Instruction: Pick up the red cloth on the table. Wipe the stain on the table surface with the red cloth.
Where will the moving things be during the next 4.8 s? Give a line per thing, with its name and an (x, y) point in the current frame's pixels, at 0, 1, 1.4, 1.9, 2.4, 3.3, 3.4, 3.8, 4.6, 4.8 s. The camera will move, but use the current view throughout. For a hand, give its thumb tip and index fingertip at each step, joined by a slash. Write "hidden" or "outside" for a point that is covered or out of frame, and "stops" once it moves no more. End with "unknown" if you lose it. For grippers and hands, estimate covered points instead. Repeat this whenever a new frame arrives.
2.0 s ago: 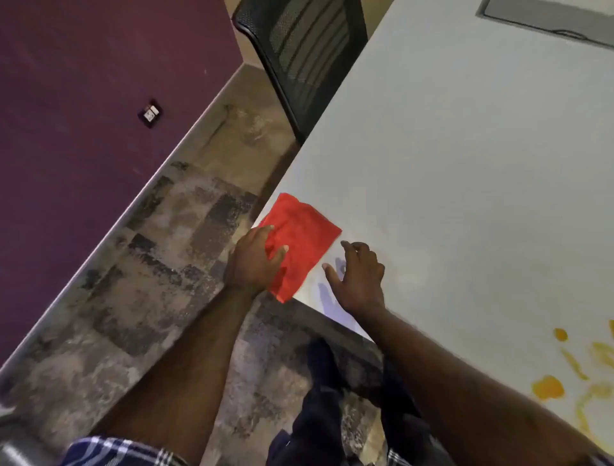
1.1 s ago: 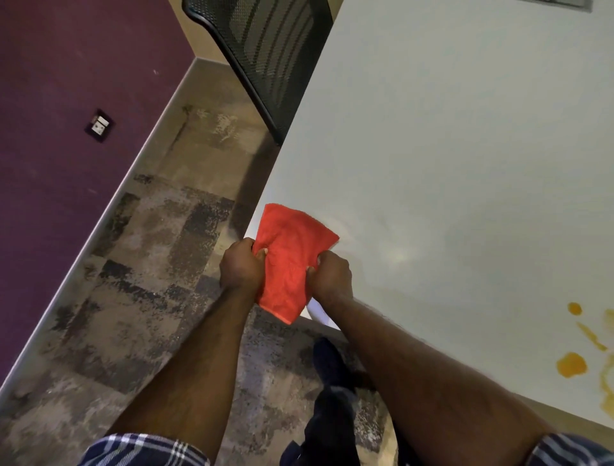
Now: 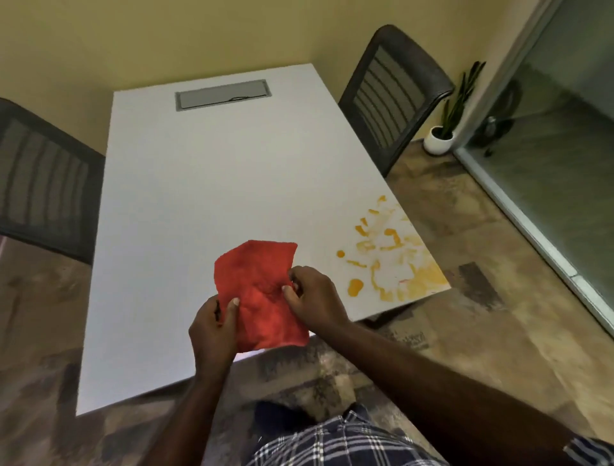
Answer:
red cloth: (260, 295) (379, 278) (368, 267) (362, 273) (362, 272) (376, 267) (368, 274) (355, 266) (351, 260) (379, 261)
left hand: (232, 299)/(234, 309) (358, 271)/(355, 278) (348, 263)/(343, 273) (353, 276)/(345, 281) (323, 269)/(314, 264) (317, 276)/(306, 260) stops
right hand: (286, 286)/(291, 288) (400, 280)/(403, 273) (387, 268)/(388, 261) (382, 264)/(378, 255) (349, 271)/(357, 250) (358, 271)/(364, 250) (349, 278)/(354, 256) (336, 265)/(338, 246) (333, 258)/(339, 239) (361, 256)/(371, 239)

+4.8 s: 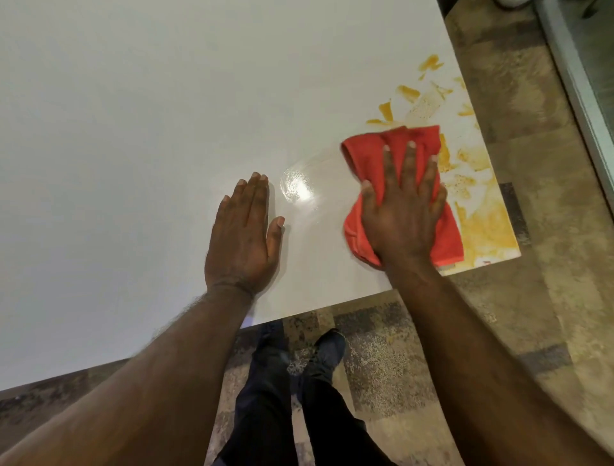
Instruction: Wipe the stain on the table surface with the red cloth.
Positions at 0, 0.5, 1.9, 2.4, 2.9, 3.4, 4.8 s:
red cloth: (401, 197) (326, 198) (382, 213) (393, 136) (424, 198) (355, 145) (371, 119)
left hand: (274, 217)/(258, 180) (274, 215)/(257, 179) (276, 217)/(256, 178) (277, 217)/(257, 178) (278, 217)/(258, 179) (288, 164)/(265, 128) (293, 151)/(273, 114)
right hand: (369, 183)/(393, 150) (285, 190)/(291, 151) (333, 195)/(347, 159) (358, 115)/(369, 86) (373, 176)/(413, 147) (309, 128)/(337, 93) (321, 95)/(369, 69)

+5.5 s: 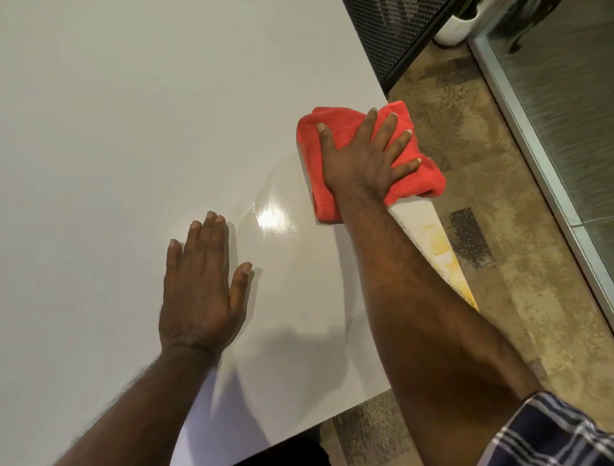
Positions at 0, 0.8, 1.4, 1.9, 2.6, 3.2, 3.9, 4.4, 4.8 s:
red cloth: (365, 161) (415, 235) (355, 269) (314, 196) (390, 280) (395, 368) (383, 345) (392, 366) (340, 405)
left hand: (241, 262)/(216, 221) (241, 262)/(215, 221) (241, 263)/(216, 221) (240, 259)/(213, 218) (242, 271)/(211, 223) (281, 370)/(247, 316) (278, 366)/(244, 317) (274, 369)/(246, 318) (266, 367)/(242, 316)
right hand: (326, 125)/(380, 113) (396, 203)/(437, 200) (310, 241)/(361, 214) (250, 170)/(332, 148) (339, 255)/(394, 230) (355, 344)/(401, 308) (341, 324)/(390, 290) (355, 341)/(406, 320) (317, 376)/(385, 374)

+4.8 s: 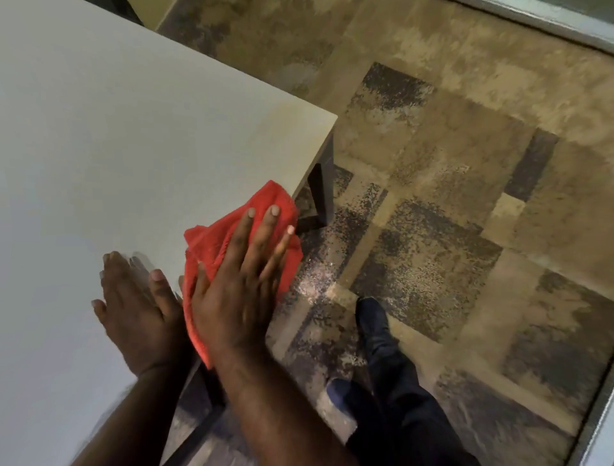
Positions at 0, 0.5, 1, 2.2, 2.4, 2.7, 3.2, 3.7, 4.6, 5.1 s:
red cloth: (242, 264) (241, 266) (252, 257) (292, 181) (294, 179) (297, 177) (301, 162) (307, 151) (302, 146) (256, 169)
right hand: (203, 257)/(258, 213) (240, 232)/(282, 222) (246, 219)/(291, 202) (290, 150)/(332, 145) unknown

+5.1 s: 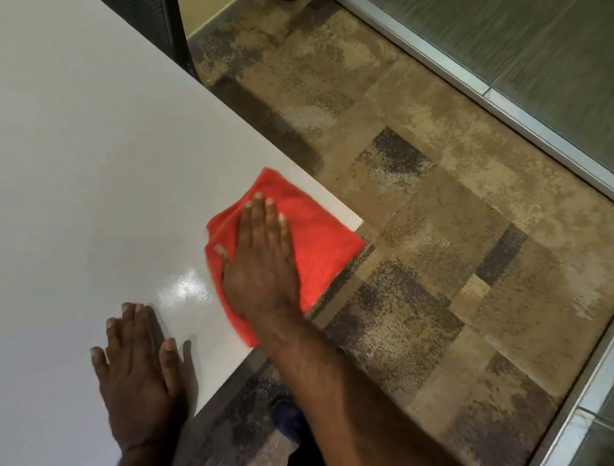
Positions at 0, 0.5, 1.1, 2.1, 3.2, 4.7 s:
red cloth: (280, 252) (295, 276) (288, 184) (286, 270) (350, 234) (285, 175)
left hand: (162, 340)/(139, 311) (163, 341)/(139, 310) (168, 342)/(144, 308) (167, 337)/(146, 305) (175, 223)/(140, 201) (179, 219)/(148, 194)
right hand: (224, 242)/(255, 204) (255, 256)/(299, 224) (258, 139)/(279, 146) (248, 247)/(303, 222) (341, 208)/(330, 208) (254, 143)/(245, 139)

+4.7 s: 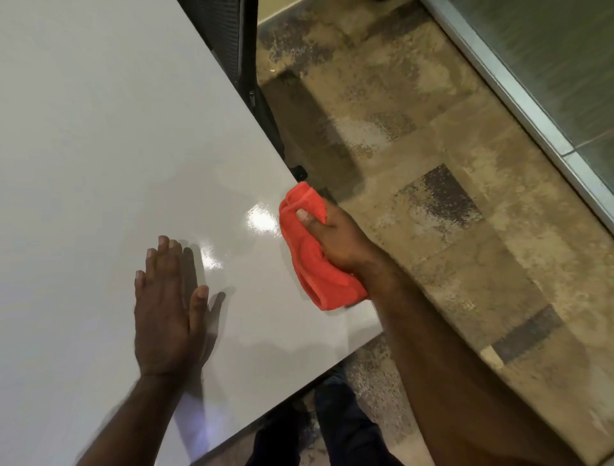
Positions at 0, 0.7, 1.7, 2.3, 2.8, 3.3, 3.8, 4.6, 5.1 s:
red cloth: (320, 250) (296, 216) (186, 290) (182, 429) (171, 459) (174, 451) (216, 437) (224, 395) (257, 355)
left hand: (199, 281)/(175, 242) (194, 281)/(167, 244) (92, 436)/(72, 381) outside/(64, 444) outside/(118, 458) outside (213, 454)/outside (127, 462)/(137, 448) (135, 430)/(114, 385)
right hand: (297, 208)/(288, 200) (258, 192)/(273, 149) (119, 318)/(115, 268) (114, 438)/(120, 376) (100, 446)/(144, 380) outside/(200, 385) (201, 391)/(215, 366) (174, 430)/(195, 351) (219, 357)/(225, 306)

